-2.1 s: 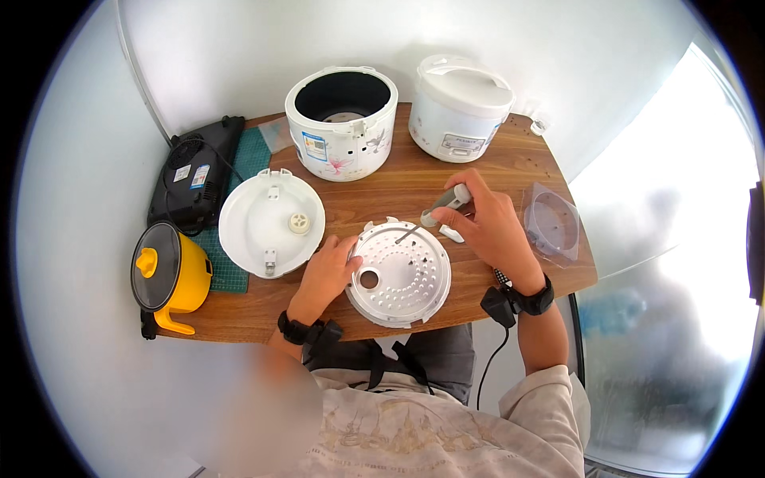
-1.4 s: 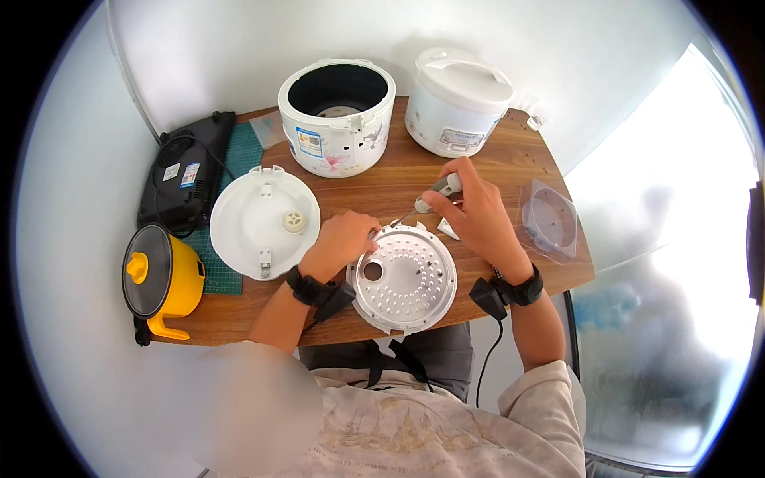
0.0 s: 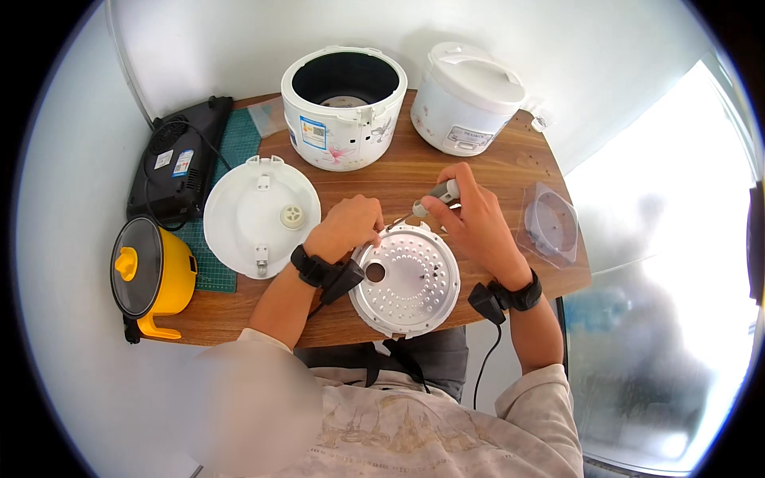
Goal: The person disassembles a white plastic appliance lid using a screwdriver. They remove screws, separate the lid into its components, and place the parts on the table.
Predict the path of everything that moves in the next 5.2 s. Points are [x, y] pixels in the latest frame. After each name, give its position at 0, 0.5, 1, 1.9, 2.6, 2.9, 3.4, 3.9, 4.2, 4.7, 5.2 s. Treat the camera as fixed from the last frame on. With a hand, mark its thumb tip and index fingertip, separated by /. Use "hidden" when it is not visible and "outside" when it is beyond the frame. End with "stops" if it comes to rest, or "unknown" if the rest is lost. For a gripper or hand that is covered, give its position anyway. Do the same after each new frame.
right hand: [425, 201]/[443, 184] [426, 200]/[444, 181] [431, 197]/[449, 179] [427, 198]/[444, 182] [428, 197]/[445, 181] [429, 196]/[446, 179] [427, 198]/[443, 182] [425, 211]/[449, 194] [437, 202]/[456, 186] [433, 193]/[444, 179] [445, 213]/[448, 191]

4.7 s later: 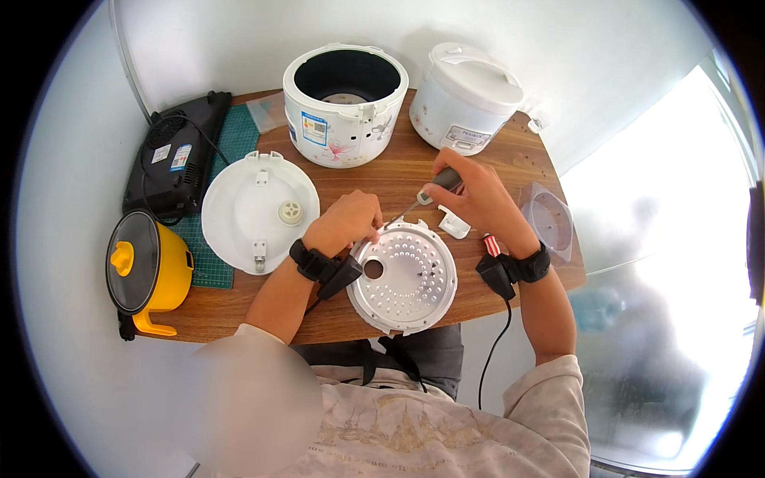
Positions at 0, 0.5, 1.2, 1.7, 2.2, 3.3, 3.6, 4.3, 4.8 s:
gray-handled screwdriver: [433, 190] [441, 203] [422, 230] [384, 239] [377, 238] [375, 225] [373, 230] [371, 237] [361, 233]
left hand: [373, 243]/[374, 229] [371, 241]/[374, 229] [354, 273]/[351, 248] [356, 279]/[352, 259] stops
right hand: [433, 191]/[443, 177] [445, 211]/[448, 189] [428, 240]/[433, 209] [394, 247]/[384, 223] [388, 248]/[377, 224] [350, 224]/[366, 200] [358, 225]/[380, 219] [362, 243]/[371, 226] [351, 241]/[365, 219]

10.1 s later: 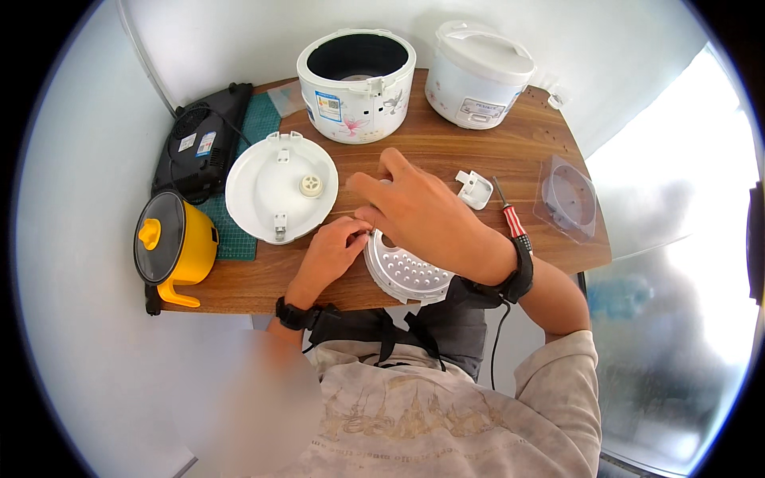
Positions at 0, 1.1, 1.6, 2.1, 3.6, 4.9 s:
gray-handled screwdriver: hidden [413, 201] [508, 184] [500, 202] [476, 219] [476, 219]
stars-and-stripes screwdriver: [512, 220] [512, 220] [512, 220] [512, 220] [514, 219] [476, 166]
left hand: [367, 239]/[368, 228] [372, 235]/[365, 230] [421, 237]/[422, 230] [384, 210]/[386, 199] [389, 207]/[390, 196] [399, 223]/[397, 195]
right hand: [376, 215]/[367, 191] [424, 212]/[418, 185] [525, 174]/[537, 176] [507, 212]/[525, 221] [507, 232]/[521, 222] [486, 157]/[497, 157]

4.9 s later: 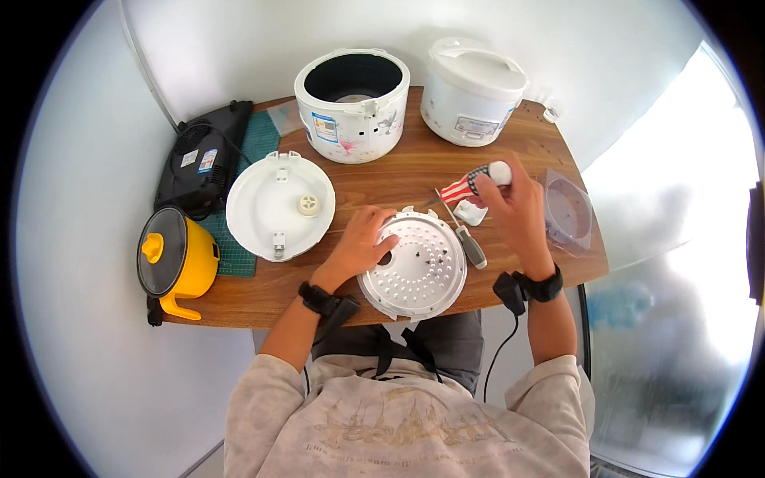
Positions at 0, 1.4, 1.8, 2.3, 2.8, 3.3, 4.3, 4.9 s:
stars-and-stripes screwdriver: [465, 186] [406, 186] [398, 190] [393, 188] [398, 188] [405, 191] [414, 189] [415, 183]
left hand: [395, 241]/[393, 213] [396, 241]/[392, 214] [396, 242]/[390, 214] [397, 242]/[391, 216] [397, 242]/[391, 214] [393, 241]/[390, 214] [387, 221]/[386, 213] [389, 220]/[389, 213]
right hand: [477, 176]/[488, 175] [412, 187]/[420, 169] [394, 177]/[409, 164] [394, 176]/[403, 145] [402, 176]/[396, 147] [403, 178]/[392, 156] [398, 183]/[394, 156] [407, 186]/[402, 156]

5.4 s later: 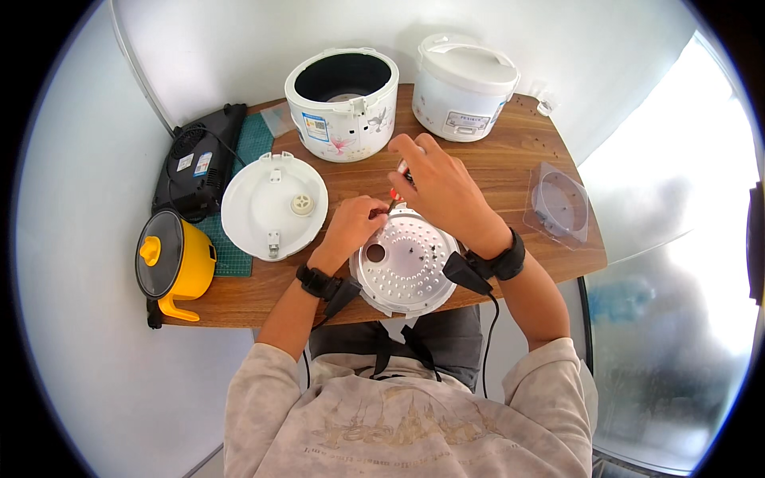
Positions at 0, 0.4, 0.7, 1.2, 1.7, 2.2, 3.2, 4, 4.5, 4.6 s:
right hand: [402, 181]/[402, 157] [404, 184]/[400, 153] [402, 184]/[396, 156] [395, 191]/[391, 161] [401, 188]/[399, 152] [403, 203]/[393, 175] [394, 173]/[397, 140] [399, 184]/[395, 146] [399, 196]/[398, 166] [398, 198]/[397, 168]

